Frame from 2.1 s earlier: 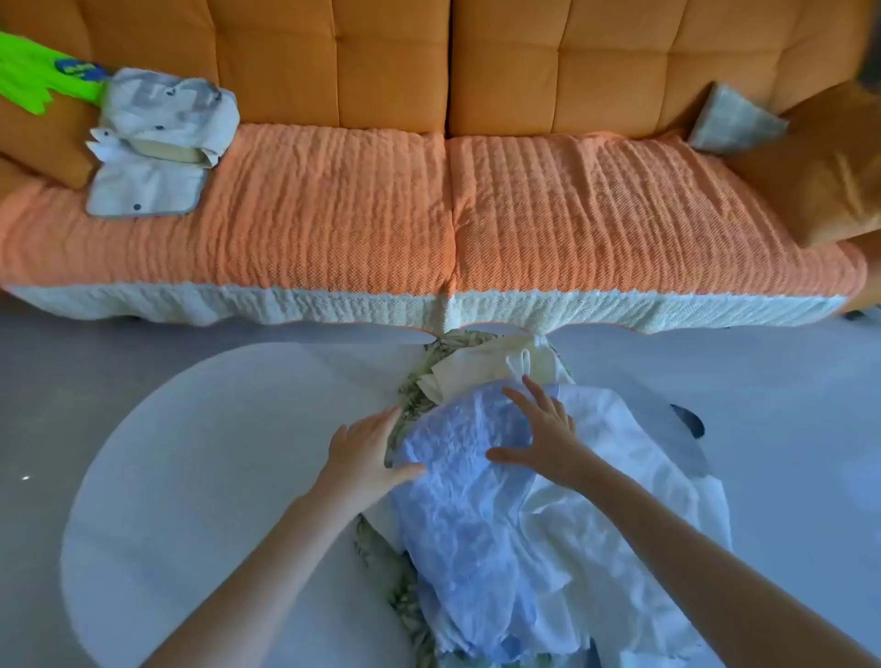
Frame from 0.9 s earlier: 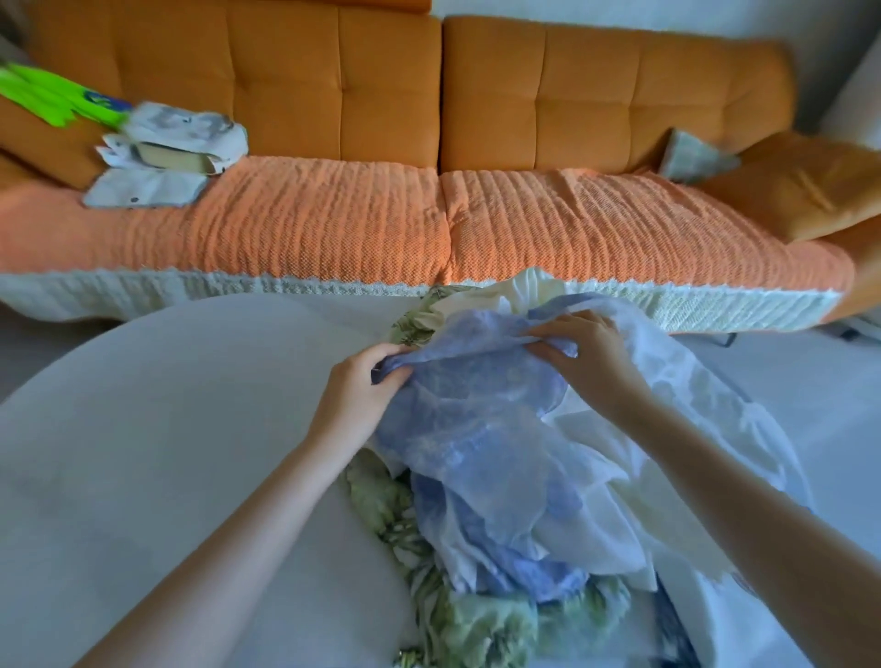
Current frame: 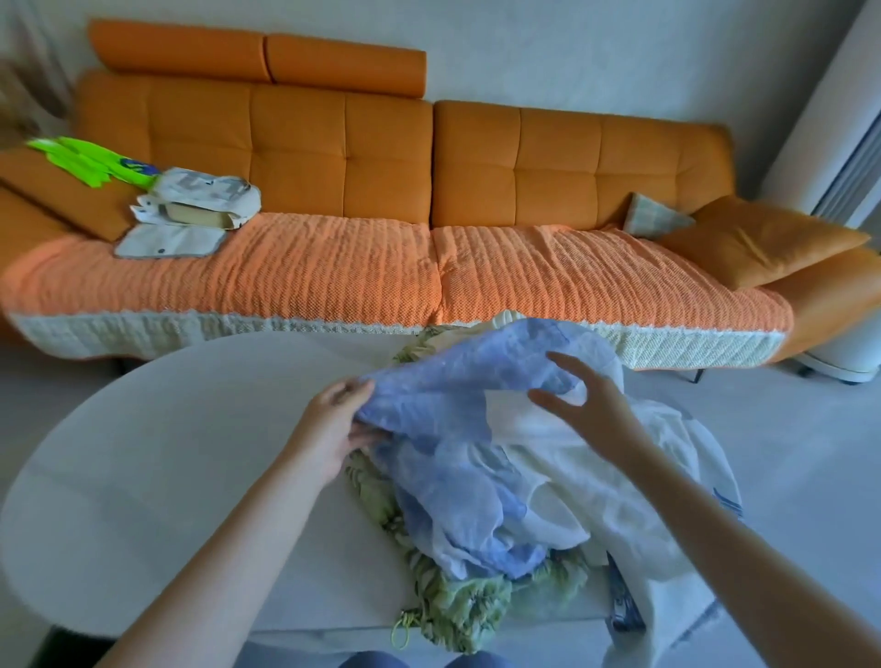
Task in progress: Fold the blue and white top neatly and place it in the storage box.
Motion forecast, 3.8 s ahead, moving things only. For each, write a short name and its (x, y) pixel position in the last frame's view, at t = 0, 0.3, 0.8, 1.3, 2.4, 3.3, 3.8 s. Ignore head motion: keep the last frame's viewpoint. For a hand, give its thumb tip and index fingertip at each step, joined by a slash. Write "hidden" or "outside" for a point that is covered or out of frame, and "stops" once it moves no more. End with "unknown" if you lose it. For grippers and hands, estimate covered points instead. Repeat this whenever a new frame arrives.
blue and white hooded top: (516, 441) (540, 413) (416, 308) (407, 411) (391, 445) (404, 447) (374, 408)
left hand: (375, 384)/(378, 392) (429, 305)/(448, 304) (336, 389)/(338, 396) (342, 408)/(359, 396) (279, 419)/(281, 438) (387, 416)/(371, 375) (277, 360)/(284, 358)
right hand: (526, 394)/(544, 351) (410, 455)/(459, 383) (521, 131)/(482, 134) (539, 354)/(558, 337) (503, 299)/(530, 254) (475, 435)/(472, 441) (475, 385)/(515, 324)

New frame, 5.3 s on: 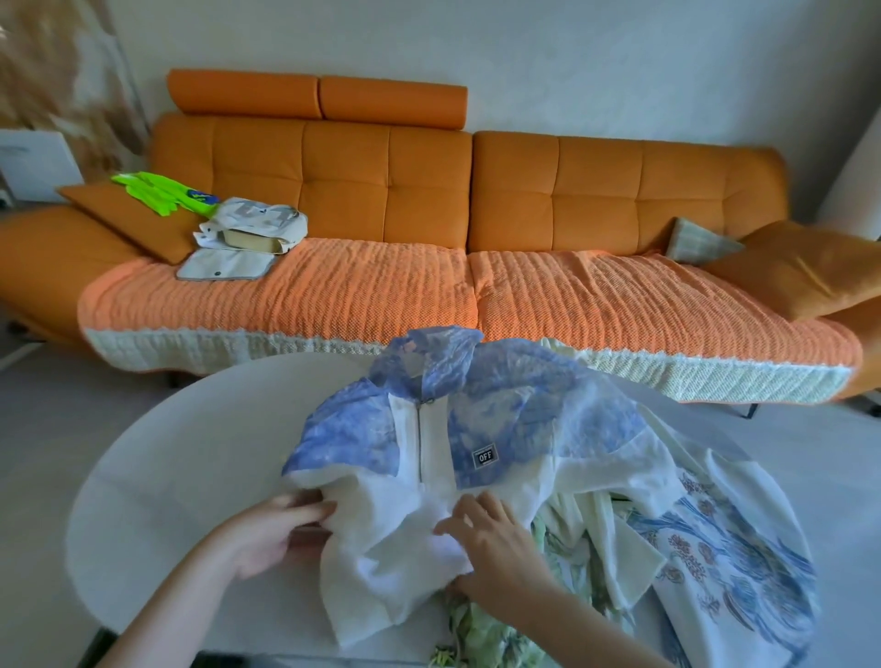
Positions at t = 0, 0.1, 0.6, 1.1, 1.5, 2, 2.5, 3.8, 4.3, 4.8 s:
blue and white hooded top: (447, 461) (447, 463) (455, 500) (461, 496) (447, 503) (441, 501) (440, 471) (439, 476) (439, 497) (446, 506)
left hand: (331, 514)/(340, 506) (344, 512)/(349, 502) (308, 537)/(297, 578) (303, 506)/(302, 498) (212, 472)/(205, 420) (361, 479)/(375, 444) (337, 387)/(331, 373) (312, 534)/(304, 543) (311, 553)/(313, 547) (275, 573)/(283, 580)
right hand: (453, 601)/(433, 542) (451, 595)/(436, 550) (626, 443)/(572, 430) (546, 491)/(543, 479) (540, 498)/(537, 469) (514, 433)/(506, 404) (514, 345)/(533, 329) (544, 461)/(587, 495) (557, 478)/(555, 493) (593, 536)/(604, 540)

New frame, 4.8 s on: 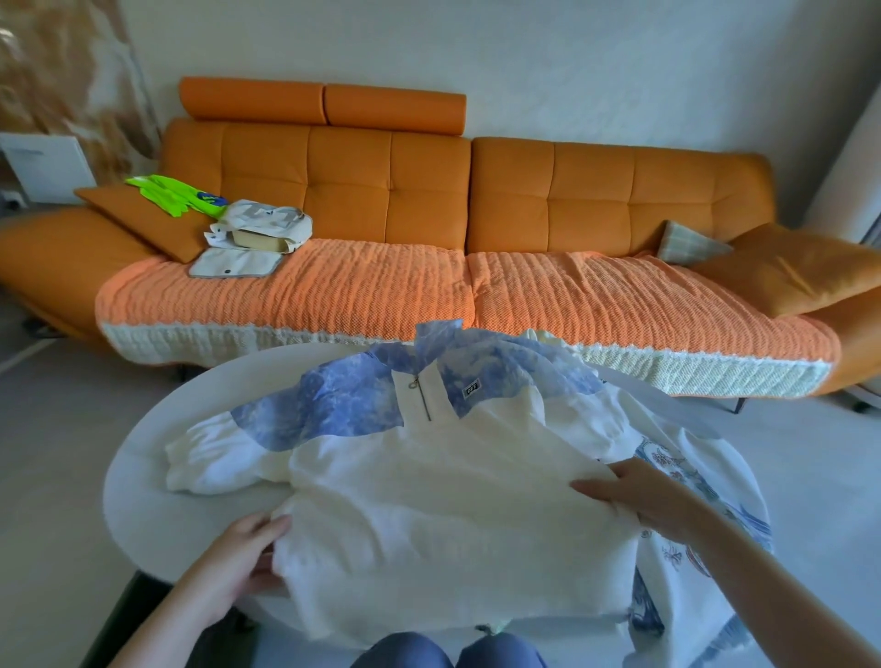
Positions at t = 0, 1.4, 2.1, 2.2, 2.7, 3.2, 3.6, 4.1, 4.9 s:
blue and white hooded top: (440, 468) (426, 468) (412, 453) (415, 454) (410, 441) (418, 444) (442, 458) (409, 447) (421, 447)
left hand: (291, 525)/(298, 532) (269, 446)/(248, 433) (252, 391)/(242, 397) (331, 381)/(322, 364) (347, 401)/(329, 379) (366, 395)/(358, 377) (472, 404)/(473, 377) (491, 444)/(480, 404) (419, 403)/(410, 384)
right hand: (568, 491)/(579, 497) (559, 407)/(581, 397) (498, 376)/(508, 354) (454, 381)/(467, 355) (453, 387)/(462, 362) (575, 376)/(566, 362) (592, 381)/(596, 380) (615, 362)/(618, 343) (455, 363)/(452, 357)

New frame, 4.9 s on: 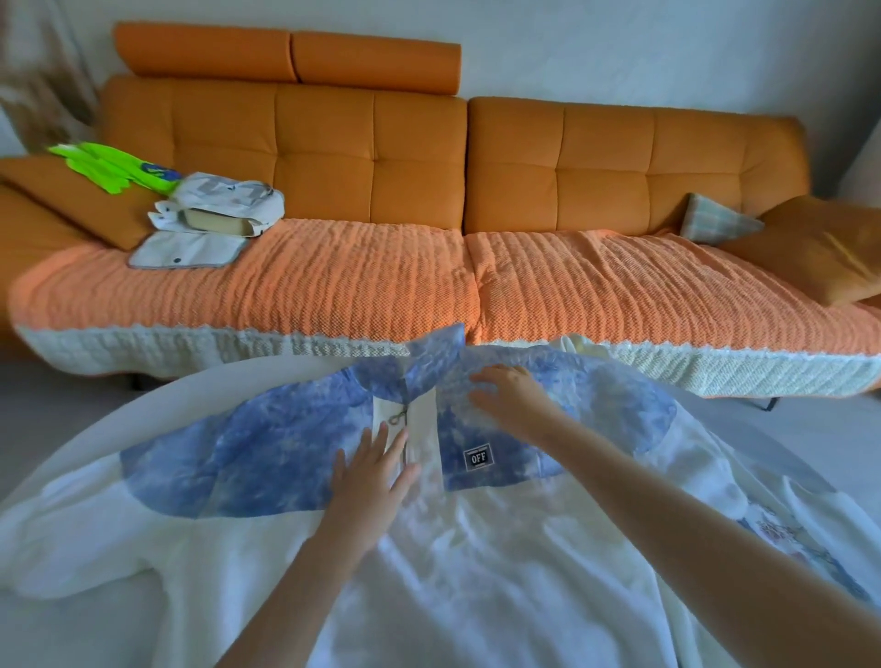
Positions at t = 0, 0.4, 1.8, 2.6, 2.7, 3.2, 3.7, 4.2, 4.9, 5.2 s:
blue and white hooded top: (427, 516) (427, 511) (405, 504) (409, 524) (412, 527) (422, 547) (418, 547) (415, 513) (396, 506) (401, 506)
left hand: (423, 454)/(407, 420) (423, 472)/(417, 465) (312, 359)/(353, 398) (348, 544)/(375, 538) (331, 539)/(350, 533) (343, 544)/(358, 544) (335, 545)/(333, 556) (347, 418)/(319, 457) (349, 391)/(320, 366) (377, 480)/(370, 421)
right hand: (470, 392)/(465, 381) (418, 346)/(443, 331) (516, 422)/(492, 450) (470, 485)/(455, 487) (472, 484)/(467, 488) (521, 537)/(519, 511) (487, 565)/(529, 479) (477, 381)/(501, 404) (402, 439)/(412, 391) (422, 508)/(437, 490)

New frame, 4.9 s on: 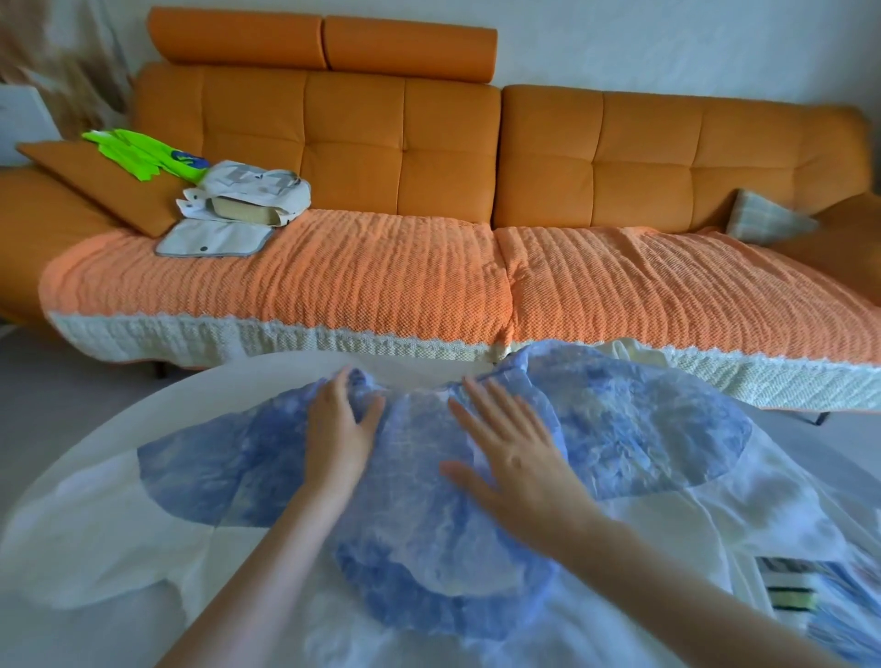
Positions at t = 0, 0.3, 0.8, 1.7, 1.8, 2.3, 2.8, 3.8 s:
blue and white hooded top: (434, 523) (437, 523) (433, 533) (436, 550) (436, 556) (437, 563) (421, 575) (446, 561)
left hand: (382, 393)/(350, 364) (415, 496)/(402, 426) (403, 547)/(411, 502) (571, 633)/(549, 565) (563, 609)/(544, 540) (591, 661)/(556, 538) (523, 513)/(522, 483) (544, 469)/(512, 428)
right hand: (445, 452)/(454, 397) (462, 528)/(475, 505) (449, 647)/(448, 587) (801, 481)/(805, 525) (800, 478)/(800, 518) (834, 456)/(826, 474) (539, 503)/(537, 421) (709, 545)/(713, 549)

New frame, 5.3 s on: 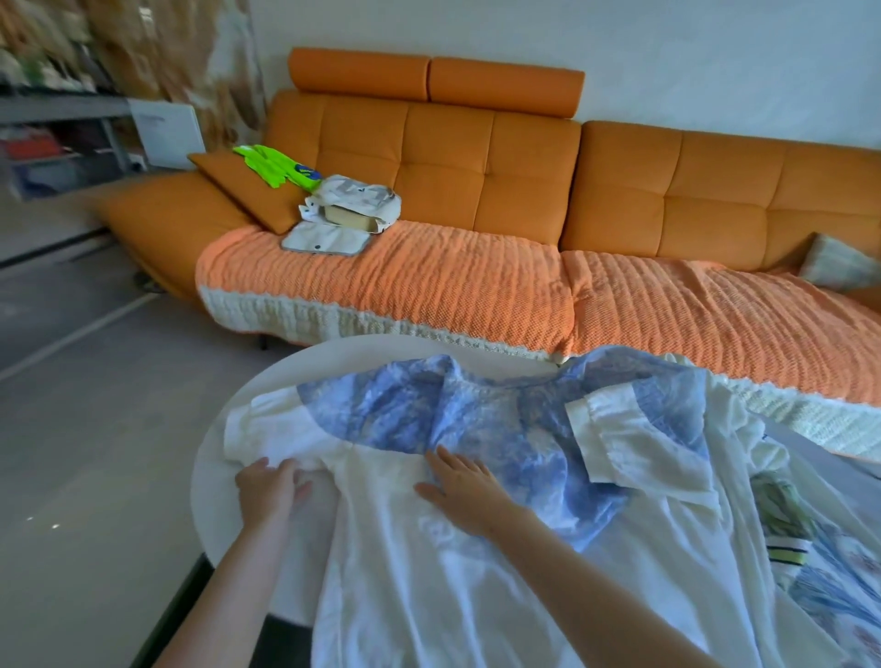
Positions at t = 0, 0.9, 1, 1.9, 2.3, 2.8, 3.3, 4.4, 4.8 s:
blue and white hooded top: (502, 496) (528, 508) (529, 507) (529, 496) (526, 495) (549, 488) (542, 482) (568, 483) (597, 500)
left hand: (295, 465)/(272, 464) (444, 439)/(438, 399) (456, 474)/(463, 414) (459, 450)/(452, 448) (472, 479)/(474, 474) (421, 429)/(399, 403) (413, 412)/(404, 388) (472, 360)/(475, 350) (495, 409)/(497, 387)
right hand: (415, 481)/(428, 445) (462, 380)/(445, 396) (467, 374)/(458, 404) (451, 386)/(469, 398) (465, 380)/(474, 397) (441, 440)/(442, 409) (430, 460)/(428, 420) (468, 439)/(458, 409) (534, 479)/(537, 451)

